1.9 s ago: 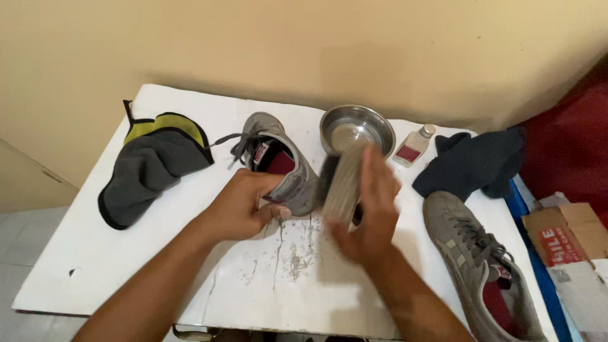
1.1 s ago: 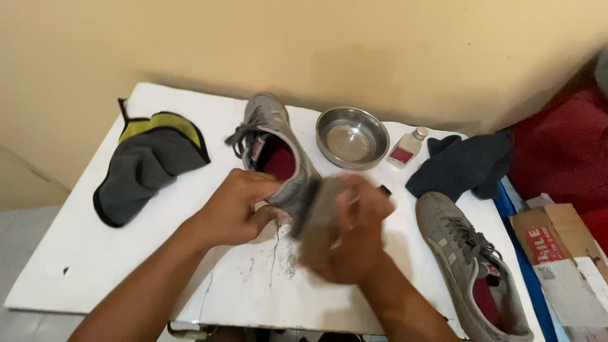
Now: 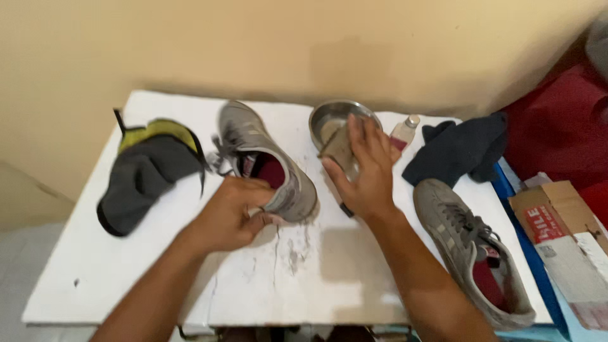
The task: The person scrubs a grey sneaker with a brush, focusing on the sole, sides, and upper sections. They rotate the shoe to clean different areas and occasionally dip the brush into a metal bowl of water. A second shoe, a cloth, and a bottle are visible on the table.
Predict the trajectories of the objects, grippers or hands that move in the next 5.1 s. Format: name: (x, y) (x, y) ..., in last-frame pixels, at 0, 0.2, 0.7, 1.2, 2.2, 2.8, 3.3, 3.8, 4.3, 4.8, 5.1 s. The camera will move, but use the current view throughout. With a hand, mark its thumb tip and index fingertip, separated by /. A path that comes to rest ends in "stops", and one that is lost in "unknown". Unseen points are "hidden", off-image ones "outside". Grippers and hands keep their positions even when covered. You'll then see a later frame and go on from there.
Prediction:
grey sneaker: (265, 160) (256, 157) (261, 161) (259, 162) (255, 155) (258, 160) (244, 151) (262, 167) (233, 199) (255, 215) (249, 215)
wooden shoe brush: (338, 152) (332, 154) (346, 174) (312, 218) (292, 228) (318, 203) (323, 171) (363, 166) (368, 163) (367, 159) (368, 158)
left hand: (286, 216)/(275, 218) (276, 208)/(271, 213) (272, 197)/(269, 195) (275, 203)/(268, 201) (274, 202)/(272, 201) (273, 204)/(266, 203) (265, 194)/(265, 191) (296, 209)/(288, 201) (310, 171)/(294, 172) (296, 173)/(264, 205) (301, 205)/(261, 206)
right hand: (325, 161)/(351, 118) (320, 170)/(338, 125) (315, 194)/(391, 149) (296, 193)/(340, 139) (275, 262)/(302, 189) (294, 235)/(334, 165) (296, 191)/(351, 139) (334, 188)/(403, 133) (349, 183)/(403, 132) (355, 179)/(401, 130) (356, 178)/(400, 129)

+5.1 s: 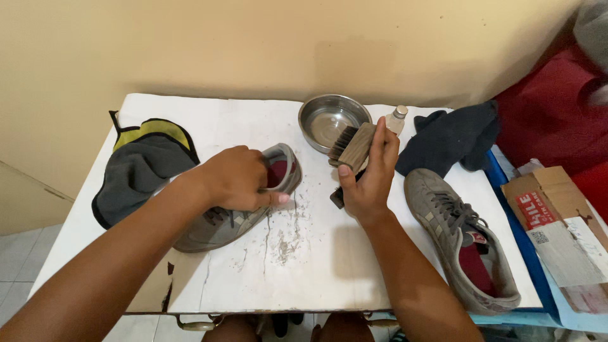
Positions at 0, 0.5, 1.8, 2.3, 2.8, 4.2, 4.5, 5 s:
grey sneaker: (237, 207) (254, 224) (244, 226) (246, 224) (248, 223) (246, 221) (248, 216) (252, 219)
wooden shoe brush: (352, 147) (350, 148) (292, 196) (307, 140) (303, 141) (304, 147) (302, 161) (278, 162)
left hand: (288, 196)/(251, 198) (269, 221)/(280, 189) (255, 220)/(271, 183) (259, 218)/(271, 191) (257, 210)/(270, 185) (255, 207)/(264, 183) (253, 187)/(252, 189) (251, 180)/(257, 189)
right hand: (341, 167)/(384, 118) (340, 170)/(382, 119) (271, 227)/(302, 154) (290, 155)/(323, 110) (287, 158)/(311, 113) (294, 169)/(319, 118) (297, 180)/(319, 130) (266, 182)/(290, 127)

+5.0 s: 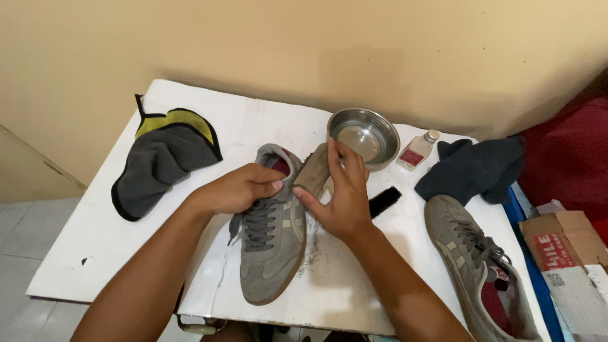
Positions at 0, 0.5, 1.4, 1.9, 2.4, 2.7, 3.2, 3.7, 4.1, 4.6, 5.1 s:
grey sneaker: (273, 224) (267, 228) (269, 221) (268, 222) (265, 217) (269, 230) (261, 235) (264, 233) (264, 238) (257, 245) (261, 242)
wooden shoe brush: (313, 172) (295, 227) (273, 303) (300, 213) (279, 265) (342, 178) (318, 195) (322, 195) (341, 171) (320, 195) (338, 165)
left hand: (277, 185)/(280, 195) (279, 190)/(283, 201) (283, 185)/(255, 187) (282, 185)/(277, 199) (278, 184)/(276, 195) (275, 190)/(282, 196) (297, 208)/(287, 200) (299, 210)/(287, 205) (298, 214)/(282, 208) (298, 222)/(285, 218) (300, 221)/(284, 217)
right hand: (296, 191)/(330, 138) (283, 265)/(287, 196) (276, 276)/(255, 265) (279, 230)/(308, 175) (275, 292)/(261, 228) (331, 199)/(363, 142) (306, 219)/(327, 158) (315, 229)/(340, 159) (331, 191)/(366, 144) (305, 225)/(325, 160) (329, 181)/(355, 139)

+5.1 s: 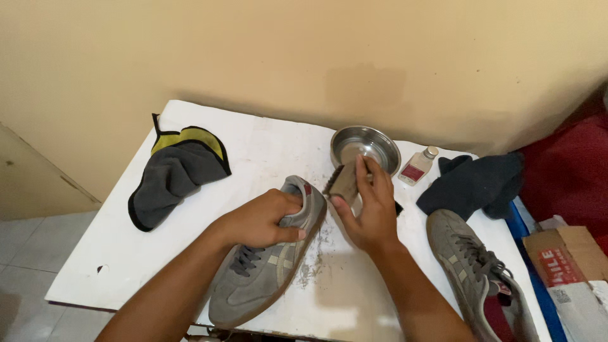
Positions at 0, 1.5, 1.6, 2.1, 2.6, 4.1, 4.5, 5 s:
grey sneaker: (269, 253) (259, 231) (258, 232) (262, 233) (267, 245) (259, 226) stops
wooden shoe brush: (343, 181) (309, 217) (308, 218) (320, 201) (332, 201) (314, 211) (317, 211) (313, 209)
left hand: (306, 234)/(291, 230) (283, 203)/(270, 201) (283, 202)/(270, 202) (288, 206)/(276, 204) (304, 230)/(295, 224) (284, 205)/(274, 206) (286, 207)/(276, 206) (287, 207)/(282, 206)
right hand: (334, 196)/(359, 157) (311, 246)/(313, 191) (311, 244)/(313, 191) (316, 229)/(335, 175) (319, 222)/(352, 171) (314, 240)/(324, 192) (312, 229)/(330, 185) (318, 219)/(321, 213)

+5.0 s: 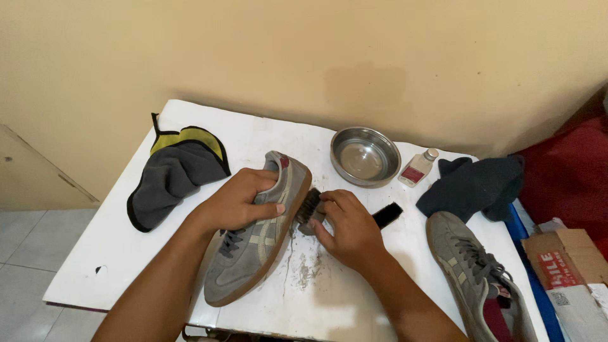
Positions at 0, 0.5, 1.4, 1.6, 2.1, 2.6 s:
grey sneaker: (257, 230) (261, 236) (264, 243) stops
wooden shoe brush: (311, 210) (323, 221) stops
left hand: (285, 209)/(279, 207) (295, 219)/(279, 217) (301, 228)/(284, 227) (302, 230)/(283, 226) (302, 232)/(288, 229) (303, 232)/(289, 229)
right hand: (316, 219)/(319, 213) (332, 214)/(327, 184) (320, 215)/(318, 183) (320, 214)/(321, 187) (317, 221)/(320, 188) (317, 221)/(324, 184)

